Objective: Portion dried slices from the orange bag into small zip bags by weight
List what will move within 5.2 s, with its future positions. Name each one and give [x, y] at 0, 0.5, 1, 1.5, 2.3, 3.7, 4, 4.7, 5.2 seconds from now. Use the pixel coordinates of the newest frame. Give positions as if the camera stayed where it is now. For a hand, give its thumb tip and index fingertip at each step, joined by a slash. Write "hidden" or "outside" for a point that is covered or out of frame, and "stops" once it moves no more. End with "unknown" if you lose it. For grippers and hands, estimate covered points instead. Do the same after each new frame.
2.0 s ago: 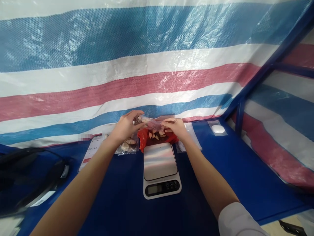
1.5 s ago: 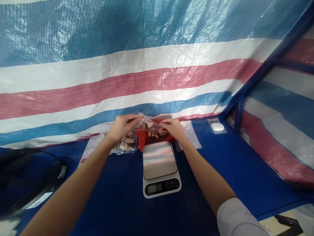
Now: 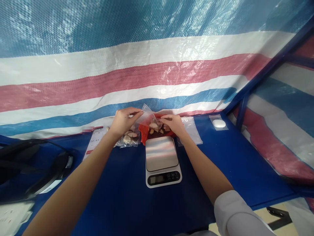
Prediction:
clear zip bag: [149, 118] [149, 115] [151, 117] [147, 114] [152, 142] [167, 145] [178, 140] [193, 128] [191, 129]
left hand: [143, 112]/[143, 113] [142, 111]/[141, 112] [144, 112]/[144, 114] [137, 109]/[138, 110] [140, 138]/[141, 138] [169, 139]/[168, 139] [179, 134]/[178, 134] [194, 143]/[196, 140] [195, 148]/[194, 143]
right hand: [161, 119]/[160, 120] [164, 116]/[163, 116] [164, 119]/[163, 119] [161, 117]/[161, 117] [166, 139]/[166, 133] [181, 135]/[181, 127] [189, 129]/[186, 125] [198, 117]/[198, 116] [195, 118]/[193, 115]

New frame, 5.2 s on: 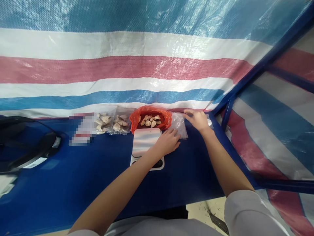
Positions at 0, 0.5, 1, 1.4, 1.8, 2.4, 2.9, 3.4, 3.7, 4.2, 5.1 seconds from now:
left hand: [179, 142]/[180, 138] [180, 142]/[181, 136] [179, 140]/[179, 137] [166, 135]/[168, 130] [128, 141]/[131, 135] [129, 147]/[130, 137] [130, 147]/[132, 138] [130, 147]/[131, 138] [125, 145]/[128, 138] [112, 131]/[117, 121] [108, 127]/[115, 121]
right hand: [183, 114]/[182, 111] [175, 123]/[171, 119] [175, 123]/[171, 120] [178, 127]/[174, 124] [170, 140]/[168, 135] [167, 142]/[165, 135] [168, 143]/[164, 135] [168, 142]/[165, 135] [167, 141]/[164, 135] stops

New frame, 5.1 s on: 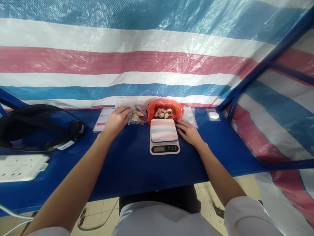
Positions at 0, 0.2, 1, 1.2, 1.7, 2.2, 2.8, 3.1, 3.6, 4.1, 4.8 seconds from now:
clear zip bag: [123, 109] [122, 109] [151, 114] [155, 121] [157, 123] [159, 126] [155, 128] [154, 125] [154, 124] [155, 124] [157, 121]
left hand: [128, 114]/[133, 110] [128, 112]/[132, 108] [146, 117]/[142, 111] [147, 121]/[143, 115] [148, 121]/[145, 117] [158, 119]/[159, 120] [162, 116]/[159, 121] [160, 113]/[157, 117] [162, 110]/[158, 117] [163, 112]/[159, 117] [158, 112]/[155, 116]
right hand: [178, 129]/[174, 125] [179, 128]/[175, 125] [166, 116]/[163, 108] [166, 116]/[164, 109] [166, 118]/[166, 115] [161, 119]/[160, 117] [161, 120]/[160, 117] [159, 118]/[159, 118] [158, 114]/[159, 118] [159, 116]/[159, 118] [165, 111]/[164, 113]

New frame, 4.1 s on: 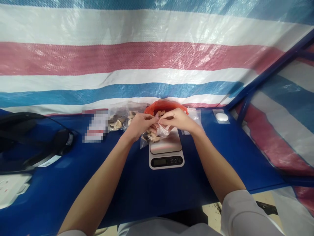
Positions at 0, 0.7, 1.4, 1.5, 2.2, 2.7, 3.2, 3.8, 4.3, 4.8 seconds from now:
clear zip bag: [155, 132] [158, 128] [156, 131] [156, 130] [160, 124] [160, 123] [157, 125] [157, 121] [162, 107] [160, 106]
left hand: [164, 119]/[159, 124] [158, 119]/[155, 123] [156, 119]/[154, 124] [154, 120]/[152, 124] [163, 133]/[161, 110] [161, 126]/[162, 113] [162, 128]/[162, 114] [156, 127]/[150, 120] [158, 113]/[154, 107] [156, 110]/[153, 100]
right hand: [159, 123]/[159, 126] [166, 117]/[165, 118] [160, 121]/[160, 123] [161, 121]/[162, 122] [164, 120]/[163, 121] [167, 113]/[167, 116] [161, 120]/[160, 124] [168, 115]/[166, 115] [173, 96]/[171, 96] [172, 101]/[170, 101]

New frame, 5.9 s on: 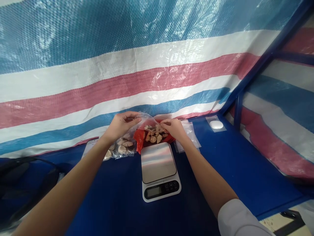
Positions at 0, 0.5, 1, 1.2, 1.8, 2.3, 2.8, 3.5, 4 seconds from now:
clear zip bag: [147, 123] [143, 122] [143, 123] [142, 122] [143, 120] [141, 126] [140, 127] [137, 128] [137, 137]
left hand: [143, 119]/[141, 117] [134, 116]/[134, 117] [136, 118]/[136, 120] [134, 118]/[134, 120] [134, 118]/[135, 119] [133, 122]/[134, 123] [131, 121]/[132, 124] [129, 125]/[129, 127] [129, 135]/[130, 132]
right hand: [162, 125]/[158, 126] [157, 127]/[154, 128] [157, 126]/[154, 129] [157, 127]/[154, 129] [158, 124]/[156, 124] [153, 129]/[153, 129] [153, 130]/[153, 130] [152, 129]/[153, 130] [154, 136]/[155, 131]

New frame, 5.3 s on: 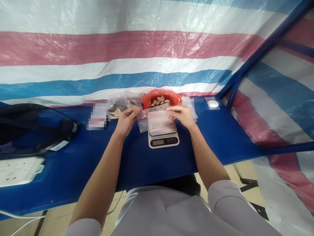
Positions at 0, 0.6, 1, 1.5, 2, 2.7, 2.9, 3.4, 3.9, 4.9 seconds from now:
clear zip bag: [156, 119] [161, 116] [180, 111] [190, 106] stops
left hand: [141, 109]/[142, 110] [163, 108]/[160, 113] [178, 106]/[177, 110] [189, 117]/[190, 114] [188, 118]/[188, 118] [189, 118]/[188, 118] [189, 117]/[189, 118] [189, 120]/[188, 116] [180, 114]/[180, 112] [142, 128]/[141, 119]
right hand: [166, 112]/[166, 111] [174, 108]/[173, 104] [186, 101]/[184, 99] [193, 96]/[193, 96] [191, 98]/[190, 96] [184, 106]/[179, 102] [183, 105]/[178, 101] [181, 105]/[176, 104] [186, 108]/[181, 105] [176, 124]/[172, 118]

